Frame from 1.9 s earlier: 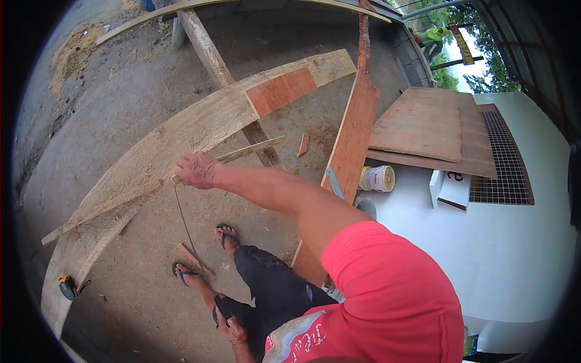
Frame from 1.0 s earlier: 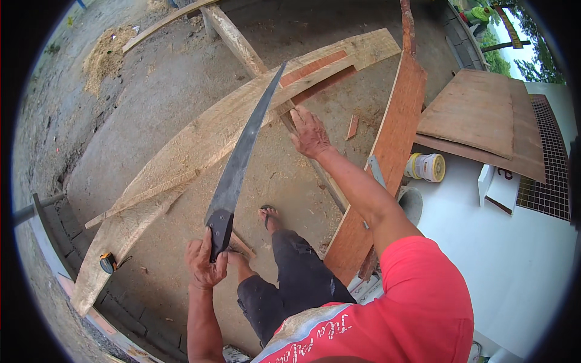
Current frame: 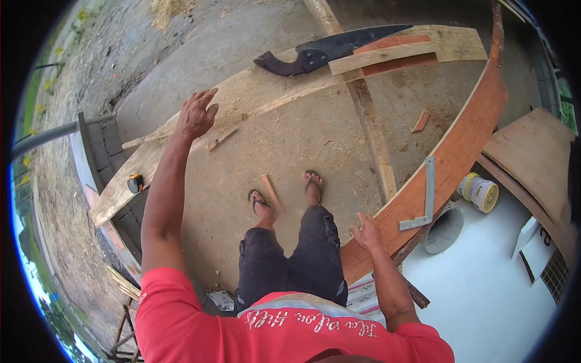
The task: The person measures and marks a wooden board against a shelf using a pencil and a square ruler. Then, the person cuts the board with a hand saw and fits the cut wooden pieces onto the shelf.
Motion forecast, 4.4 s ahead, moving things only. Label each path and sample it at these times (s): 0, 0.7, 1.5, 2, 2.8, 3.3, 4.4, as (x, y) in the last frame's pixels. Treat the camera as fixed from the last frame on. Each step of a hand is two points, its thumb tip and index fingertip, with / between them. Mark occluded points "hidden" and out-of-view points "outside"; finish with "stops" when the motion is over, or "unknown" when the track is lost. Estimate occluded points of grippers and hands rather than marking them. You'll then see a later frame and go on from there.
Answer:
long wooden batten: (172, 132) (197, 175) (187, 273) (166, 286) (242, 338) (279, 345) outside
left hand: (214, 113)/(211, 90) (214, 173)/(210, 162) (191, 278)/(193, 268) (187, 271)/(186, 268) (236, 323)/(246, 318) (271, 331)/(278, 328) outside
right hand: (352, 227)/(357, 213) (337, 226)/(360, 196) (212, 228)/(225, 211) (185, 201)/(207, 202) (182, 225)/(184, 216) (186, 285)/(185, 278) (274, 350)/(274, 348)

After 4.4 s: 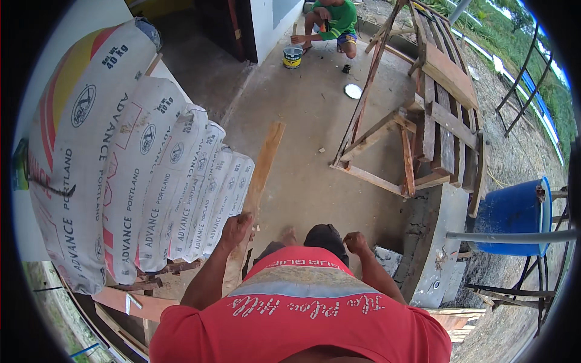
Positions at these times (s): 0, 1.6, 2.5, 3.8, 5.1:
long wooden batten: (247, 213) (187, 72) (141, 72) (137, 45) (55, 116)
left hand: (251, 216)/(251, 226) (200, 76)/(200, 85) (147, 61)/(150, 67) (138, 39)/(144, 45) (58, 116)/(55, 122)
right hand: (347, 241)/(345, 242) (169, 56)/(172, 58) (152, 75)/(155, 76) (137, 42)/(141, 48) (56, 107)/(50, 117)

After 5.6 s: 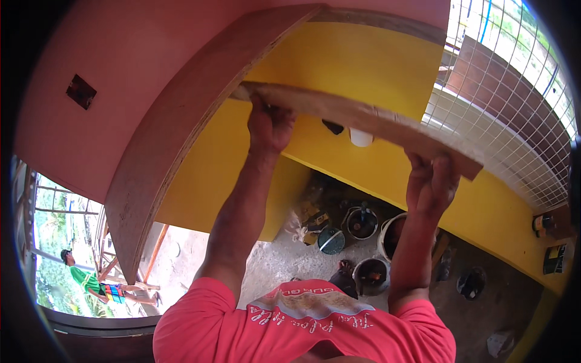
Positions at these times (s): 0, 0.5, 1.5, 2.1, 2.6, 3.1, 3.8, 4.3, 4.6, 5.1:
long wooden batten: (359, 116) (328, 82) (329, 79) (327, 78) (328, 76) (324, 76) (334, 70) (341, 70) (338, 70) (295, 255)
left hand: (255, 93)/(269, 89) (223, 64)/(232, 59) (226, 68)/(235, 62) (227, 68)/(236, 61) (227, 68)/(236, 63) (230, 93)/(241, 89) (188, 202)/(212, 196) (265, 87)/(281, 84) (268, 64)/(283, 60) (268, 265)/(285, 259)
right hand: (443, 159)/(452, 135) (374, 98)/(380, 80) (382, 98)/(386, 82) (388, 98)/(390, 80) (391, 94)/(393, 76) (387, 93)/(390, 74) (396, 89)/(393, 70) (398, 83)/(396, 70) (401, 86)/(399, 74) (404, 245)/(398, 228)

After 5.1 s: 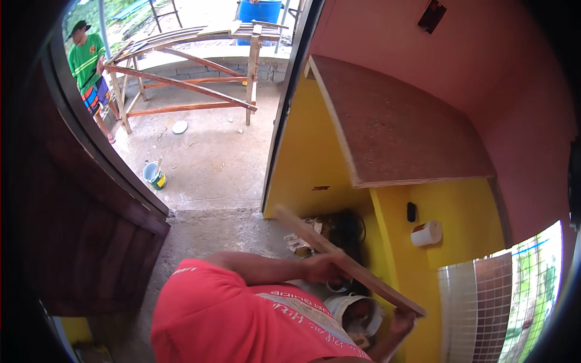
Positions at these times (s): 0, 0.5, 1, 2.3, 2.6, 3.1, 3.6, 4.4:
long wooden batten: (350, 265) (202, 212) (149, 146) (182, 166) (178, 189) (170, 242) (179, 304) (223, 300)
left hand: (341, 257)/(351, 263) (202, 207)/(204, 208) (162, 156)/(159, 154) (177, 177)/(176, 175) (176, 206)/(172, 204) (175, 267)/(170, 266) (191, 326)/(186, 324) (235, 315)/(228, 310)
right hand: (412, 315)/(414, 304) (265, 282)/(266, 273) (261, 241)/(266, 234) (241, 242)/(242, 247) (264, 231)/(269, 235) (263, 257)/(266, 258) (266, 288)/(271, 286) (326, 274)/(331, 276)

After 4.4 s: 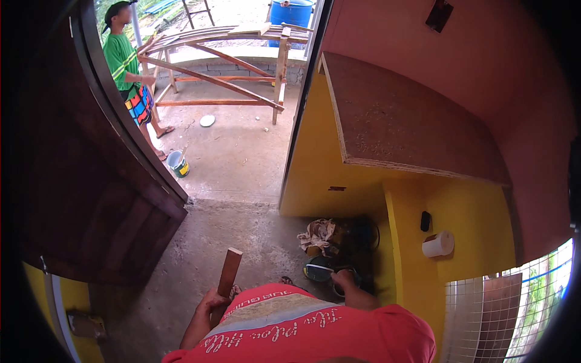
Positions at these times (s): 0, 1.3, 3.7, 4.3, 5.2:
long wooden batten: (225, 286) (215, 281) (223, 278) (223, 286) (183, 255)
left hand: (233, 302)/(229, 296) (216, 301)/(210, 297) (218, 300)/(215, 297) (219, 307)/(219, 300) (184, 277)/(183, 269)
right hand: (333, 275)/(337, 278) (312, 284)/(314, 284) unknown

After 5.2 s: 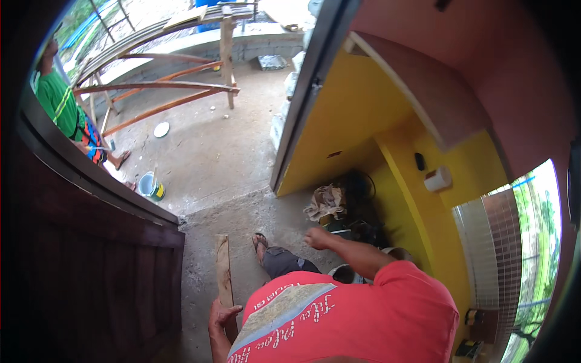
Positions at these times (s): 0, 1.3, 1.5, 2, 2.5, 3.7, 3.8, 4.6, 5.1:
long wooden batten: (225, 286) (190, 98) (212, 79) (265, 45) (305, 53) (365, 59) (362, 57) (335, 58) (342, 57)
small reddish wood strip: hidden (362, 108) (362, 108) (362, 108) (362, 108) (362, 108) (362, 108) (362, 114) (385, 73)
left hand: (241, 307)/(233, 300) (187, 105)/(186, 104) (210, 84)/(210, 84) (262, 48)/(262, 49) (297, 51)/(295, 51) (364, 57)/(362, 56) (362, 56)/(360, 55) (341, 58)/(335, 57) (345, 58)/(342, 58)
right hand: (303, 241)/(308, 242) (244, 125)/(248, 129) (255, 92)/(258, 96) (296, 83)/(297, 88) (331, 88)/(330, 92) (387, 99)/(387, 102) (389, 102)/(389, 105) (360, 111)/(360, 114) (384, 73)/(385, 72)

